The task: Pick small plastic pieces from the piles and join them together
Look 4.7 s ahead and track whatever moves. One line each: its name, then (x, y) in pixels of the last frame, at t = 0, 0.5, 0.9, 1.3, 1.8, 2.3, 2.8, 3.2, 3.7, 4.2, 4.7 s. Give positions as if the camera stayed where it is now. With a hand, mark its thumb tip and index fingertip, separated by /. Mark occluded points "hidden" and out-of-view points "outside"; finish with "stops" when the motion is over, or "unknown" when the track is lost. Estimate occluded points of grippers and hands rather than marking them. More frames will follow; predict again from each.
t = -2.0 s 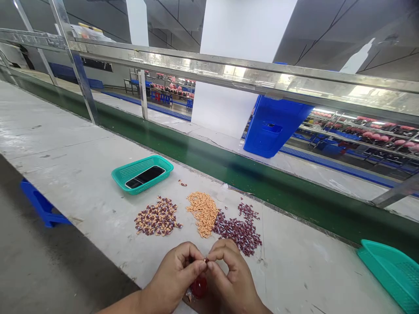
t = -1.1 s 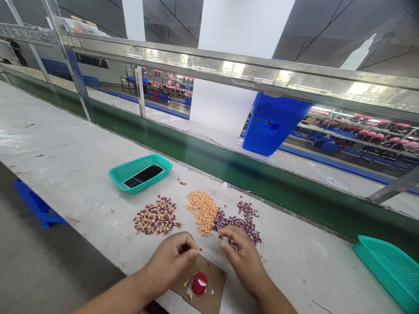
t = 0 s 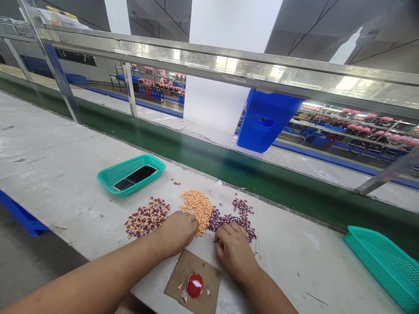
small purple plastic piece: hidden (210, 259) (204, 257) (204, 258) (203, 259) (202, 260) (202, 259) (201, 260) hidden hidden hidden
left hand: (194, 231)/(194, 237) (199, 253)/(206, 258) (206, 258)/(203, 259) (203, 267)/(196, 267) (197, 262)/(190, 264) (203, 264)/(195, 267) (202, 260)/(197, 265) (201, 261)/(196, 267) (162, 217)/(165, 220) (190, 232)/(193, 237) (196, 235)/(196, 235)
right hand: (222, 243)/(215, 245) (208, 264)/(211, 262) (209, 270)/(205, 270) (202, 279)/(201, 282) (205, 272)/(202, 277) (204, 261)/(206, 266) (202, 260)/(204, 264) (200, 262)/(202, 270) (228, 236)/(223, 238) (224, 239)/(220, 243) (224, 239)/(217, 242)

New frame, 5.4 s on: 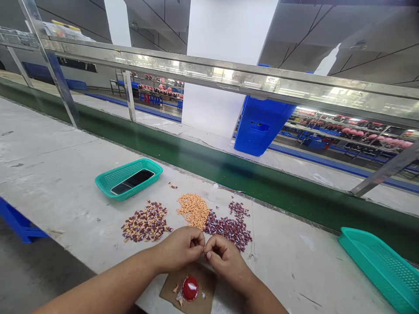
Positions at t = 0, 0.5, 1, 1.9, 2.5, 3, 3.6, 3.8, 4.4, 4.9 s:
small orange plastic piece: hidden hidden (187, 256) (194, 261) (196, 258) (196, 259) (195, 258) (190, 252) hidden hidden
small purple plastic piece: (206, 254) hidden hidden (199, 257) (198, 257) (199, 258) (197, 257) (192, 250) hidden hidden
left hand: (199, 248)/(203, 255) (192, 268)/(194, 271) (189, 259)/(184, 261) (197, 263)/(191, 271) (194, 261)/(192, 270) (194, 264)/(193, 272) (189, 266)/(192, 272) (185, 255)/(188, 262) (171, 227)/(172, 234) (202, 240)/(202, 244)
right hand: (209, 254)/(206, 257) (196, 271)/(199, 278) (195, 275)/(191, 280) (202, 256)/(202, 262) (200, 258)/(199, 264) (199, 258)/(200, 264) (197, 259)/(197, 267) (214, 242)/(209, 234) (223, 240)/(216, 242) (220, 242)/(217, 246)

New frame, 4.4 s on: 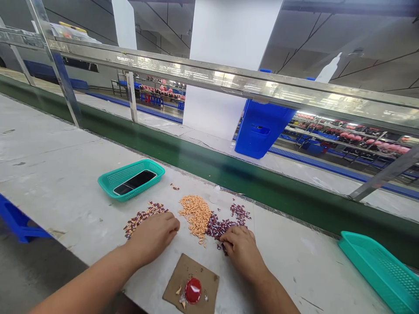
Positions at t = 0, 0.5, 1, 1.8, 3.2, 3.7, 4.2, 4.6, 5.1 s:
small purple plastic piece: hidden hidden (222, 238) (211, 261) (201, 265) (199, 265) (199, 266) hidden hidden
left hand: (174, 229)/(175, 236) (205, 242)/(204, 246) (207, 240)/(211, 245) (211, 258)/(208, 260) (203, 269)/(193, 275) (201, 266)/(194, 273) (202, 268)/(193, 276) (165, 228)/(164, 231) (194, 240)/(195, 245)
right hand: (225, 242)/(218, 244) (223, 244)/(219, 248) (222, 238)/(220, 236) (213, 263)/(209, 258) (202, 266)/(204, 268) (199, 267)/(202, 270) (197, 269)/(200, 275) (231, 239)/(227, 240) (227, 246)/(223, 248)

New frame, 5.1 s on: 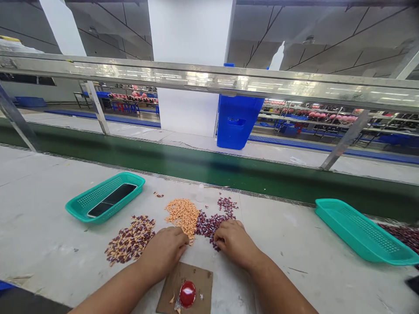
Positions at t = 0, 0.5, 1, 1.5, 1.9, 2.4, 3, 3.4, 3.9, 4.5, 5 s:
small orange plastic piece: hidden hidden hidden hidden hidden (174, 258) (183, 275) (185, 277) (184, 272) (185, 274) hidden
small purple plastic piece: hidden hidden (209, 241) (207, 239) (203, 246) (197, 257) (188, 274) (188, 273) (187, 271) (187, 274) hidden
left hand: (185, 245)/(186, 249) (190, 240)/(189, 247) (190, 241)/(191, 246) (195, 243)/(197, 248) (205, 261)/(200, 265) (179, 257)/(174, 267) (184, 273)/(180, 286) (188, 277)/(186, 286) (185, 272)/(185, 280) (187, 270)/(186, 282) (147, 230)/(148, 231)
right hand: (218, 241)/(215, 245) (213, 247)/(212, 249) (213, 242)/(203, 241) (208, 241)/(205, 238) (200, 260)/(200, 258) (193, 286)/(190, 290) (191, 273)/(193, 280) (191, 272)/(194, 279) (187, 275)/(191, 280) (193, 271)/(191, 269) (220, 250)/(217, 255)

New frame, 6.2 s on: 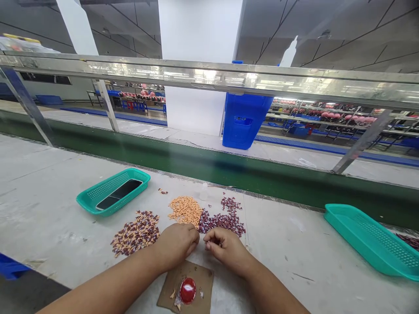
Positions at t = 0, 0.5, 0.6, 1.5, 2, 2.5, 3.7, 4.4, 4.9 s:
small purple plastic piece: (206, 243) (201, 254) (201, 255) (193, 261) (189, 265) (188, 265) (190, 261) hidden hidden
left hand: (194, 242)/(195, 247) (198, 251)/(200, 255) (200, 252)/(200, 259) (186, 265)/(179, 268) (192, 270)/(185, 276) (190, 267)/(185, 272) (188, 263)/(186, 268) (174, 236)/(179, 240) (180, 230)/(181, 239)
right hand: (209, 246)/(203, 244) (204, 254)/(202, 255) (204, 255)/(201, 256) (192, 276)/(189, 282) (192, 264)/(191, 268) (189, 264)/(191, 268) (193, 258)/(194, 260) (227, 250)/(222, 256) (217, 247)/(207, 251)

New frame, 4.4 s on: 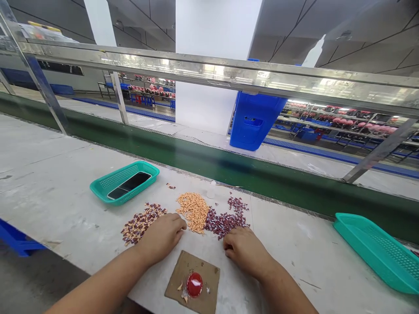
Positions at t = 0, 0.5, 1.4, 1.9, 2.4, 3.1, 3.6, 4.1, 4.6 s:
small orange plastic piece: hidden hidden hidden (186, 253) (189, 265) (193, 271) (194, 271) (180, 250) hidden
small purple plastic piece: hidden hidden hidden (202, 264) (199, 266) (195, 269) (196, 270) (181, 248) hidden
left hand: (182, 230)/(186, 235) (187, 225)/(188, 234) (194, 283)/(200, 288) (190, 256)/(185, 258) (194, 268)/(189, 271) (198, 270)/(192, 277) (197, 272)/(191, 278) (180, 250)/(178, 256) (181, 234)/(185, 235)
right hand: (233, 249)/(227, 254) (223, 246)/(214, 248) (203, 265)/(201, 269) (201, 267)/(202, 269) (197, 277)/(198, 283) (196, 268)/(200, 275) (195, 270)/(200, 279) (218, 242)/(215, 240) (240, 246)/(235, 251)

